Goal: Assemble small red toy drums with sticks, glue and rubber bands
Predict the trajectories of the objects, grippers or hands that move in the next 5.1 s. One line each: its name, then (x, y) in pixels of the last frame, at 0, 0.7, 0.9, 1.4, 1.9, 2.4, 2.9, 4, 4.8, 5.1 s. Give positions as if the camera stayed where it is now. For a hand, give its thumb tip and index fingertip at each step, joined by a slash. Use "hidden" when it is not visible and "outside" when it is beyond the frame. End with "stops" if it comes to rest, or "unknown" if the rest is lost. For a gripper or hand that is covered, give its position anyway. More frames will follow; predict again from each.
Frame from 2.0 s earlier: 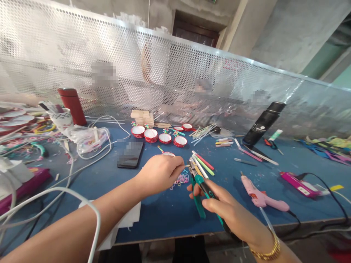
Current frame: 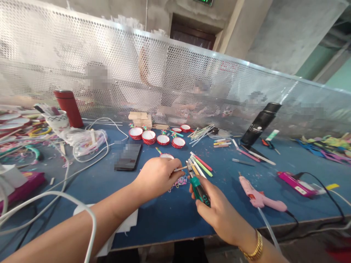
green-handled cutting pliers: (199, 190) (197, 188) (196, 188) (196, 189) (197, 189) (203, 189) (203, 190) (209, 184) stops
short thin wooden stick: (181, 169) (183, 165) (183, 165) (183, 166) (185, 166) (186, 166) (186, 166) (198, 159) stops
white folded tissue: (120, 224) (120, 224) (120, 224) (120, 224) (120, 224) (120, 224) (51, 252) (114, 239) stops
left hand: (182, 172)/(176, 173) (180, 168)/(175, 174) (177, 168)/(174, 174) (174, 168)/(173, 173) (182, 169)/(175, 172) (164, 185)/(156, 193) (139, 214)/(137, 208) (200, 162)/(197, 162) (194, 161)/(191, 165) (194, 161)/(192, 166)
right hand: (197, 199)/(188, 183) (197, 199)/(189, 188) (198, 202)/(188, 188) (196, 200)/(187, 190) (194, 198)/(190, 191) (199, 197)/(195, 190) (199, 199)/(196, 193) (205, 191)/(202, 187) (203, 192)/(200, 185) (206, 192)/(201, 183)

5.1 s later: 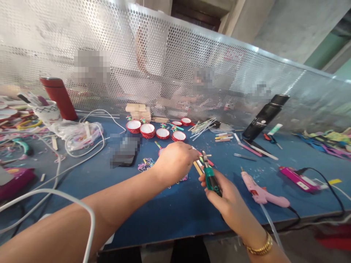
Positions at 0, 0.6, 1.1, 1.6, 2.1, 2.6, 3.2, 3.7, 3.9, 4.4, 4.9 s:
left hand: (196, 156)/(193, 162) (193, 157)/(192, 162) (192, 157)/(192, 161) (188, 160)/(193, 162) stops

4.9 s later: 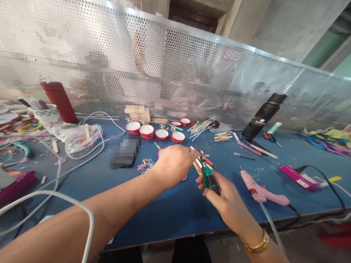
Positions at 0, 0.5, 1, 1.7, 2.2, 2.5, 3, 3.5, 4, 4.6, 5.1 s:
green-handled cutting pliers: (209, 179) (208, 179) (210, 180) (205, 194) (208, 193) stops
short thin wooden stick: (202, 156) (202, 156) (202, 154) (200, 150) (202, 164) (202, 164) (200, 165) (196, 167) (223, 166) (190, 151) (172, 149)
left hand: (185, 160)/(190, 160) (185, 161)/(191, 160) (185, 157)/(189, 158) (185, 155)/(188, 156) (188, 164)/(193, 165) (187, 165)/(192, 166) (186, 168)/(190, 169) (185, 169)/(190, 172) (203, 192)/(206, 195) (207, 195)/(205, 192) (208, 198)/(204, 201)
right hand: (206, 189)/(201, 181) (206, 189)/(202, 184) (209, 190)/(200, 178) (205, 203)/(204, 182) (208, 169)/(205, 169) (205, 166)/(202, 165) (203, 168)/(204, 177) (200, 169)/(201, 178) (225, 169)/(219, 172) (189, 155)/(187, 155) (172, 151)/(175, 154)

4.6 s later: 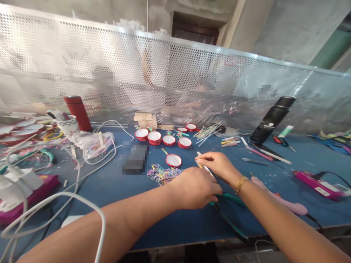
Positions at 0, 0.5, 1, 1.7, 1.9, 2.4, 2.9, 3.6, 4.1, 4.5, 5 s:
pink hot glue gun: (275, 198) (275, 198) (275, 198) (275, 198) (275, 198) (275, 198) (275, 198) (346, 203) (294, 227) (279, 219) (276, 217)
short thin wooden stick: (197, 156) (180, 154) (195, 146) (210, 158) (213, 159) (218, 159) (212, 156) (214, 165) (218, 171) (221, 176) (220, 175)
left hand: (217, 200)/(215, 197) (219, 203)/(214, 206) (197, 147)/(203, 143) (212, 160)/(211, 157) (215, 163)/(217, 159) (219, 162)/(217, 158) (214, 159)/(211, 156) (215, 170)/(213, 165) (215, 175)/(215, 169) (218, 177)/(218, 172) (218, 178)/(218, 172)
right hand: (197, 160)/(195, 160) (179, 156)/(182, 159) (196, 148)/(194, 154) (212, 158)/(211, 165) (215, 157)/(214, 166) (225, 157)/(218, 165) (301, 209)/(275, 184) (348, 210)/(308, 192) (306, 243)/(260, 226) (282, 232)/(254, 228) (276, 229)/(252, 224)

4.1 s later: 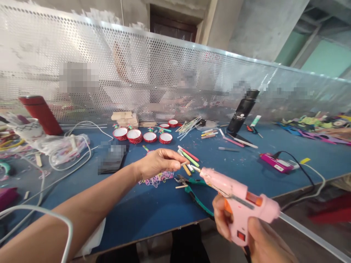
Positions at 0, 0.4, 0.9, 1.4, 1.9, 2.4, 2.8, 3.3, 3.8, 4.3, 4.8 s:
pink hot glue gun: (241, 202) (232, 198) (231, 196) (230, 196) (226, 195) (256, 169) (239, 174) stops
red toy drum with stick handle: (154, 158) (154, 158) (154, 158) (154, 158) (154, 158) (154, 158) (154, 158) (154, 158) (153, 157) (201, 175) (192, 183)
short thin wooden stick: (186, 164) (188, 168) (187, 167) (187, 167) (187, 166) (177, 147) (166, 135) (161, 127) (159, 127) (164, 135) (173, 145)
left hand: (182, 168)/(185, 162) (184, 169)/(187, 164) (184, 169)/(187, 165) (184, 169)/(187, 165) (185, 169)/(188, 164) (174, 149)/(177, 146) (162, 137)/(166, 137) (152, 130)/(159, 128) (149, 128)/(157, 125) (158, 138)/(164, 135) (169, 149)/(173, 147)
right hand: (250, 213)/(221, 207) (236, 208)/(218, 209) (233, 207)/(217, 206) (235, 208)/(219, 201) (234, 207)/(213, 205) (258, 176)/(251, 166) (242, 177)/(240, 170) (169, 162)/(171, 154) (150, 159)/(156, 151) (198, 181)/(202, 163) (189, 190)/(194, 168)

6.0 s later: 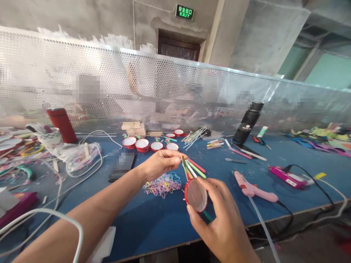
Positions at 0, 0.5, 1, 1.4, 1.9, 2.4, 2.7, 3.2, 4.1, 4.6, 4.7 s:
red toy drum with stick handle: (196, 195) (200, 187) (196, 173) (202, 169) (207, 170) (205, 172) (202, 173) (202, 173) (197, 177) (206, 177) (205, 177)
short thin wooden stick: (183, 157) (182, 156) (180, 154) (179, 152) (180, 152) (181, 151) (181, 151) (183, 150) (178, 151) stops
left hand: (181, 160)/(185, 158) (180, 160)/(183, 157) (180, 157)/(182, 154) (179, 156)/(181, 153) (180, 157)/(182, 151) (183, 150)/(187, 156) (181, 147)/(186, 154) (185, 153)/(188, 150) (181, 150)/(176, 157) stops
right hand: (194, 203)/(198, 179) (198, 194)/(204, 173) (200, 172)/(197, 163) (210, 168)/(203, 164) (213, 171)/(208, 164) (206, 176)/(208, 164) (197, 182)/(208, 165) (198, 182)/(209, 165) (195, 187)/(205, 168) (218, 178)/(206, 170) (217, 177)/(202, 168)

